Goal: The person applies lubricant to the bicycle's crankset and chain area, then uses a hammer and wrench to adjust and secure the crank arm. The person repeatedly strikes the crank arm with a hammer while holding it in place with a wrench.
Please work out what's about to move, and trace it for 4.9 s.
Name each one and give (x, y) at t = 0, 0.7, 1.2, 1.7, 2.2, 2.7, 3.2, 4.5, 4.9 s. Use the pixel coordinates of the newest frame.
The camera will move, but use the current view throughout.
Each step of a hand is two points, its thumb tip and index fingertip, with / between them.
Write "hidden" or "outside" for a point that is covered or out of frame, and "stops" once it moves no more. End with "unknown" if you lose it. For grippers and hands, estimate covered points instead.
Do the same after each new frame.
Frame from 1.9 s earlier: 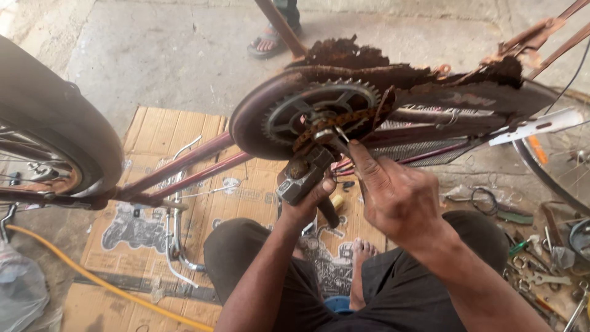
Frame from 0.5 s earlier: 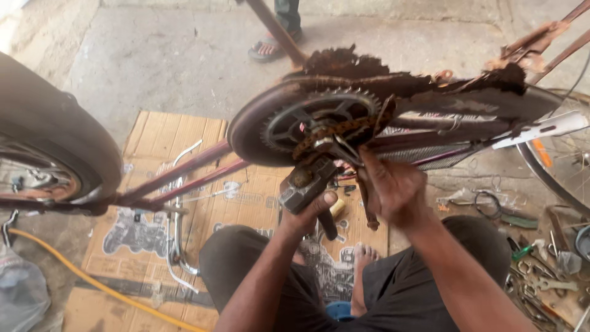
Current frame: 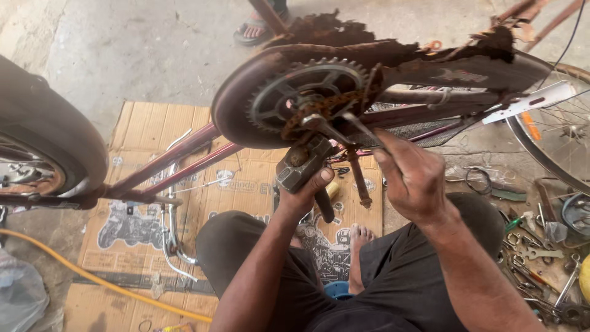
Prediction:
small steel wrench: (366, 132) (336, 123) (367, 122) (358, 126) (347, 128) (388, 143) (378, 127) (364, 132) (357, 128)
left hand: (331, 173)/(323, 154) (329, 174)/(322, 150) (329, 170)/(321, 149) (339, 170)/(329, 140) (339, 174)/(328, 146) (340, 172)/(329, 143) (341, 170)/(330, 146) (341, 172)/(329, 144) (341, 171)/(331, 138)
right hand: (382, 151)/(379, 137) (356, 144)/(357, 128) (373, 137)/(367, 122) (369, 141)/(366, 127) (355, 141)/(354, 114) (387, 146)/(389, 142) (381, 136)/(389, 127) (373, 143)/(373, 134) (342, 100)/(348, 115)

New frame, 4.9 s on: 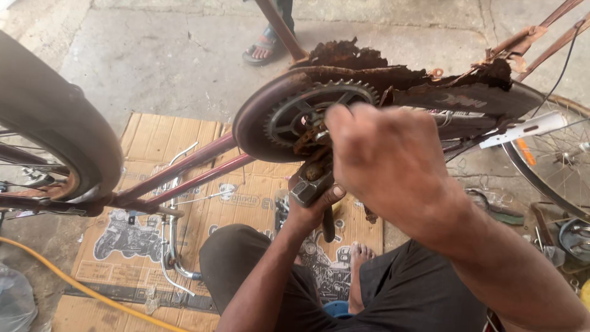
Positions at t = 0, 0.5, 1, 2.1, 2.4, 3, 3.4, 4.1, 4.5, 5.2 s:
small steel wrench: (362, 149) (354, 145) (371, 153) (350, 144) (365, 149) (350, 143) (357, 148) (365, 153) (360, 137) (405, 145)
right hand: (351, 123)/(356, 137) (358, 154)/(358, 135) (380, 171)/(377, 161) (359, 156)/(359, 134) (373, 156)/(373, 149) (362, 148)/(362, 142) (329, 106)/(324, 104) (372, 168)/(369, 161) (369, 139)/(358, 150) (414, 144)/(426, 140)

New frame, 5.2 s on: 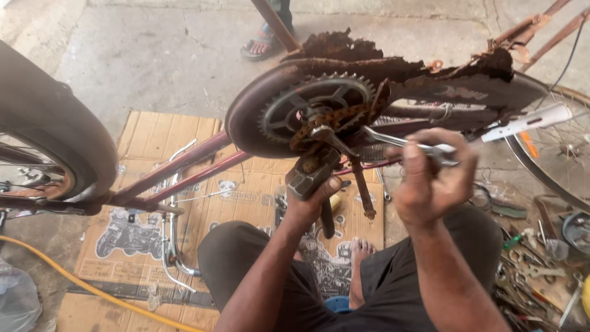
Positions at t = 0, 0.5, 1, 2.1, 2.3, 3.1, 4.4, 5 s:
small steel wrench: (406, 144) (368, 147) (345, 133) (379, 141) (371, 138) (358, 124) (357, 127) (360, 137)
left hand: (341, 183)/(331, 155) (346, 185)/(328, 148) (347, 185)/(330, 149) (335, 184)/(320, 154) (331, 180)/(320, 154) (324, 175)/(317, 154) (342, 184)/(316, 142) (346, 186)/(320, 144)
right hand: (415, 142)/(427, 138) (370, 149)/(386, 156) (360, 146)/(357, 140) (354, 129)/(342, 134) (342, 125)/(335, 135) (320, 124)/(318, 125) (370, 135)/(370, 126) (370, 146)/(369, 134)

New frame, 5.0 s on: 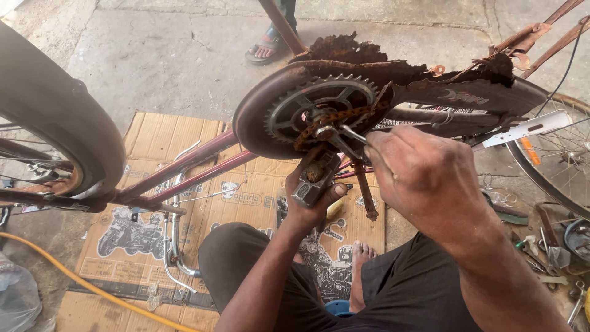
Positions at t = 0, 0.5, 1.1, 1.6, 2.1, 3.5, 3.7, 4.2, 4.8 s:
small steel wrench: (360, 139) (352, 135) (365, 143) (360, 119) (356, 125) (352, 115) (352, 113) (351, 115) (353, 118)
left hand: (347, 189)/(321, 148) (347, 194)/(322, 148) (343, 184)/(326, 150) (328, 180)/(321, 157) (327, 177)/(320, 155) (331, 180)/(318, 150) stops
right hand: (370, 148)/(369, 136) (372, 151)/(370, 143) (346, 143)/(343, 146) (338, 127)/(338, 135) (343, 139)/(344, 139) (332, 124)/(335, 134) (331, 125)/(333, 136) (331, 127)/(334, 135) (332, 130)/(331, 136)

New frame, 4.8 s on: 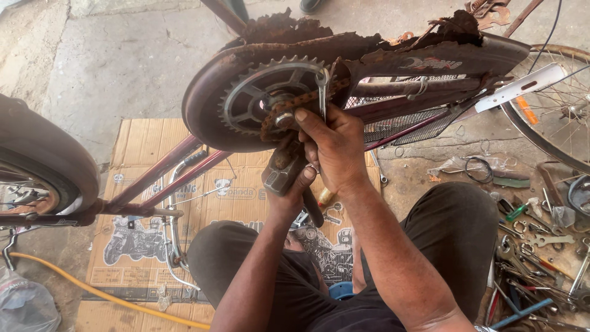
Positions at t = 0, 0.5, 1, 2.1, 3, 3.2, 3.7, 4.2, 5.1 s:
hammer with wooden handle: (287, 169) (286, 168) (286, 167) (286, 167) (284, 168) (287, 168) (281, 174) (304, 180) (312, 173)
small steel wrench: (323, 101) (323, 102) (323, 99) (321, 99) (320, 101) (320, 101) (326, 121) (361, 185) hidden
left hand: (311, 169)/(300, 140) (312, 167)/(299, 140) (311, 166)/(300, 140) (314, 166)/(295, 135) (309, 167)/(297, 141) (313, 169)/(297, 140) (305, 176)/(288, 146) (338, 191)/(308, 143) (342, 183)/(311, 139)
right hand: (302, 117)/(303, 123) (307, 121)/(308, 122) (303, 116)/(304, 120) (303, 115)/(304, 121) (301, 119)/(303, 120) (300, 121)/(302, 121) (323, 131)/(323, 134) (357, 182)/(361, 181) (339, 220)/(349, 189)

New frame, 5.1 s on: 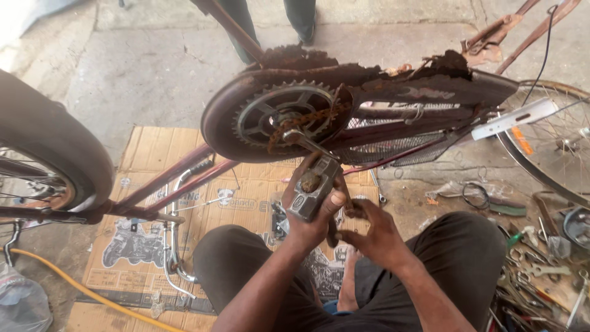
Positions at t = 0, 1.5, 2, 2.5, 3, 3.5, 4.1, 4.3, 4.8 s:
hammer with wooden handle: (315, 187) (319, 206) (323, 203) (318, 198) (322, 197) (330, 196) (334, 225) (343, 202) (380, 184)
bicycle crankset with chainring: (289, 124) hidden hidden hidden (283, 123) (281, 122) (279, 122) (280, 117) (281, 105)
right hand: (339, 236)/(350, 206) (316, 253)/(316, 234) (326, 242)/(318, 230) (328, 246)/(321, 232) (341, 246)/(332, 240) (345, 254)/(339, 230) (350, 276)/(336, 246) (357, 254)/(353, 241) (389, 244)/(383, 216)

